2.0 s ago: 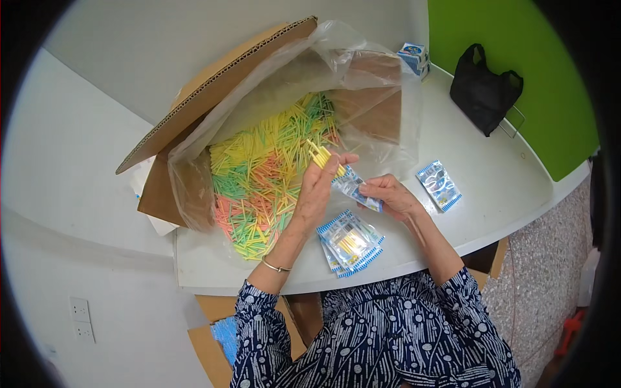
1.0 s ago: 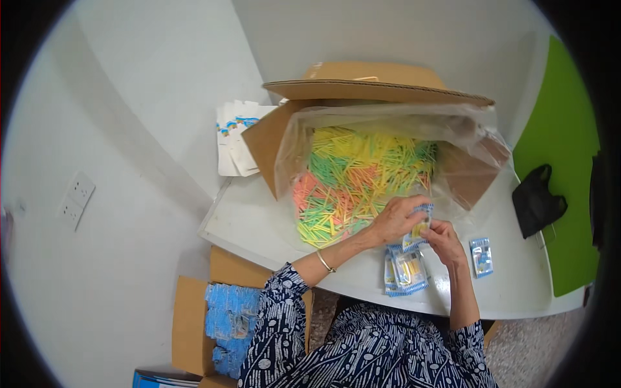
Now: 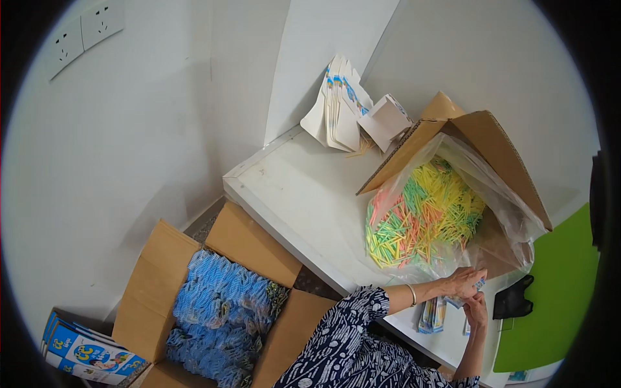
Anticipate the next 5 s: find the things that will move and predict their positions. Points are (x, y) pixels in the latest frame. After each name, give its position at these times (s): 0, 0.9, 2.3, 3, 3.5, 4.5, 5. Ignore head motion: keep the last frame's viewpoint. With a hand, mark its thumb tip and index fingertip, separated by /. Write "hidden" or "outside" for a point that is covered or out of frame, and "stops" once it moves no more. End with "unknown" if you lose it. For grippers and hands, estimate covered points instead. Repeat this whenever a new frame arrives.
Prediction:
blue and clear candy packet: (470, 290) (468, 280) (429, 316) hidden hidden hidden hidden
stack of filled blue candy packets: (433, 315) (433, 315) (433, 317) (447, 316) (438, 316) (435, 317) (219, 322)
left hand: (473, 287)/(480, 276) (471, 276)/(474, 267) (425, 320)/(425, 296) (437, 328)/(441, 294) (423, 330)/(440, 300) (424, 333)/(432, 303) (226, 333)/(199, 322)
right hand: (465, 295)/(470, 295) (461, 290)/(464, 297) (436, 317)/(438, 302) (447, 326)/(462, 300) (431, 337)/(447, 306) (435, 352)/(452, 301) (444, 330)/(451, 286)

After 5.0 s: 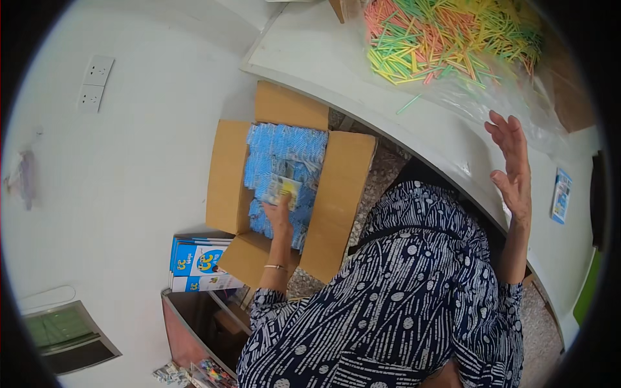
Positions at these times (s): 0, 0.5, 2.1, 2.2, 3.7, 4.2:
stack of filled blue candy packets: (284, 184) (291, 171) hidden hidden hidden hidden
blue and clear candy packet: (561, 196) (561, 196) (509, 164) (508, 162) (495, 146) (543, 116)
left hand: (289, 192)/(270, 189) (287, 177)/(257, 177) (519, 142)/(520, 137) (518, 142)/(519, 137) outside (500, 44)/(492, 44)
right hand: (496, 179)/(508, 113) (520, 190)/(547, 152) (530, 158)/(529, 160) (529, 158)/(527, 158) (519, 153)/(513, 155) (558, 125)/(552, 130)

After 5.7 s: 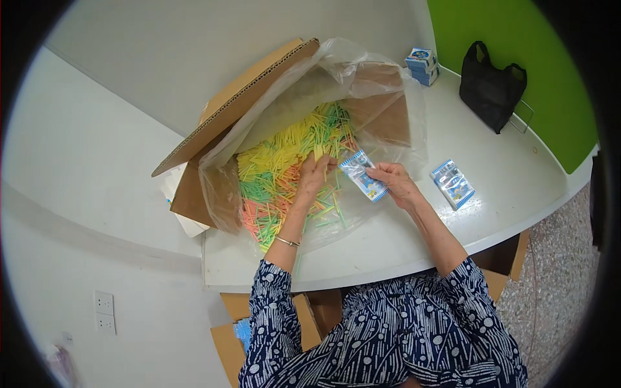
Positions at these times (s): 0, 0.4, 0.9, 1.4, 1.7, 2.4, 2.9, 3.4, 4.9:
blue and clear candy packet: (364, 176) (365, 186) (371, 191) (371, 193) (375, 193) (389, 198) (394, 216) stops
bunch of yellow candy sticks: (321, 153) (328, 154) (334, 163) (336, 166) (351, 173) (383, 204) (391, 223) stops
blue and clear candy packet: (452, 184) (452, 184) (452, 184) (452, 184) (452, 184) (452, 184) (452, 184) (447, 180) (398, 195)
left hand: (328, 156)/(331, 157) (325, 139)/(338, 143) (339, 154)/(350, 156) (343, 161)/(361, 161) (355, 171)/(365, 166) (382, 188)/(378, 171) (364, 195)/(358, 177) (284, 162)/(283, 149) (310, 160)/(312, 154)
right hand: (368, 170)/(370, 178) (369, 183)/(369, 190) (373, 188)/(367, 191) (374, 190)/(367, 191) (376, 189)/(368, 189) (383, 209)/(382, 209) (444, 178)/(452, 167) (451, 181)/(458, 173) (398, 193)/(397, 194)

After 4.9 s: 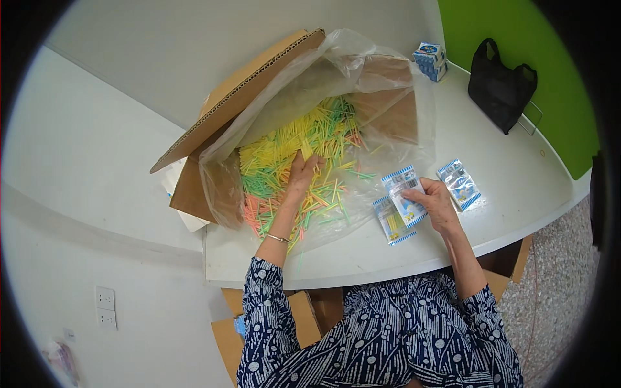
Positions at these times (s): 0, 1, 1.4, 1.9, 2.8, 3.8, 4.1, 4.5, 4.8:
blue and clear candy packet: (406, 195) (395, 206) (397, 201) (391, 193) (421, 183) (399, 201) (409, 203) (398, 218) (396, 224)
bunch of yellow candy sticks: (307, 149) (370, 171) (366, 173) (384, 200) (417, 188) (393, 208) (397, 211) (398, 225) (396, 226)
single yellow candy stick: hidden hidden hidden hidden hidden (373, 170) (392, 197) hidden hidden
left hand: (315, 154)/(316, 148) (379, 177)/(385, 177) (376, 183)/(378, 170) (377, 188)/(373, 168) (343, 180)/(342, 173) (369, 164)/(364, 154) (387, 190)/(388, 186) (393, 209)/(390, 201) (348, 177)/(344, 168)
right hand: (405, 192)/(404, 193) (388, 207)/(385, 208) (391, 195)/(383, 199) (390, 191)/(382, 194) (412, 193)/(408, 194) (391, 217)/(389, 217) (392, 220)/(393, 222) (441, 195)/(451, 180) (454, 188)/(461, 176)

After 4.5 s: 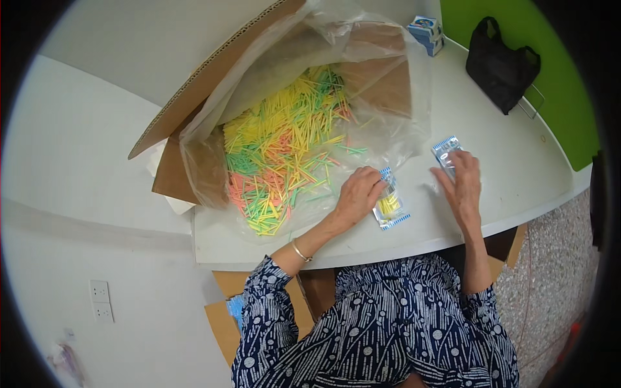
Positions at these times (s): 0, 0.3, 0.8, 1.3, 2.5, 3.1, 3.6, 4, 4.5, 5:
blue and clear candy packet: (448, 155) (448, 155) (450, 158) (473, 155) (369, 177) (372, 181) (373, 185) (377, 189) (374, 178) (369, 181)
bunch of yellow candy sticks: hidden hidden hidden hidden (325, 146) (330, 149) (334, 150) (352, 156) (364, 160) (372, 185)
left hand: (384, 186)/(380, 179) (335, 154)/(331, 144) (273, 123)/(271, 117) (267, 124)/(264, 119) (331, 136)/(343, 140) (332, 138)/(350, 138) (337, 145)/(349, 149) (361, 159)/(371, 161) (371, 182)/(362, 152) (366, 174)/(363, 162)
right hand: (435, 173)/(446, 158) (448, 167)/(456, 155) (464, 160)/(470, 154) (478, 152)/(479, 152) (375, 175)/(372, 178) (380, 176)/(379, 180) (380, 180)/(375, 184) (381, 181)/(374, 183) (384, 176)/(372, 174) (376, 193)/(368, 186)

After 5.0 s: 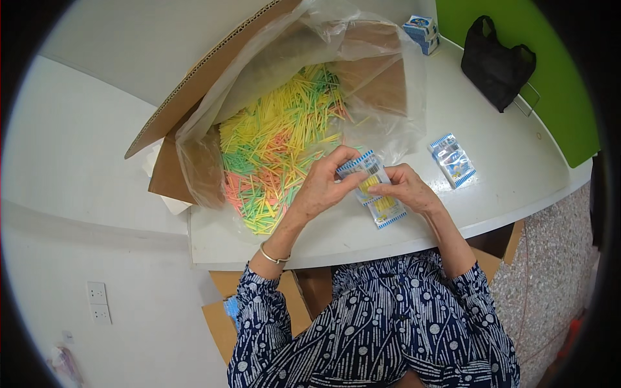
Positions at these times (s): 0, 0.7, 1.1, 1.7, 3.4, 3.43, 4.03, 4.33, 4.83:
blue and clear candy packet: (365, 177) (384, 179) (379, 175) (374, 181) (365, 196) (364, 197) (368, 201) (370, 202) (378, 195)
bunch of yellow candy sticks: (368, 182) (387, 183) (382, 181) (376, 186) (369, 200) (368, 201) (370, 204) (371, 205) (380, 206)
few green candy sticks: hidden hidden hidden hidden (335, 156) (338, 158) (348, 171) hidden hidden
left hand: (362, 171)/(358, 160) (300, 157)/(299, 155) (297, 157)/(290, 158) (319, 179)/(325, 169) (335, 155)/(332, 149) (337, 157)/(332, 148) (349, 176)/(346, 160) (361, 188)/(366, 173) (382, 188)/(381, 171)
right hand: (372, 190)/(364, 183) (383, 190)/(380, 188) (375, 189)/(372, 184) (372, 193)/(369, 191) (366, 208)/(365, 204) (366, 208)/(364, 205) (366, 212)/(365, 208) (368, 208)/(365, 206) (380, 200)/(377, 209)

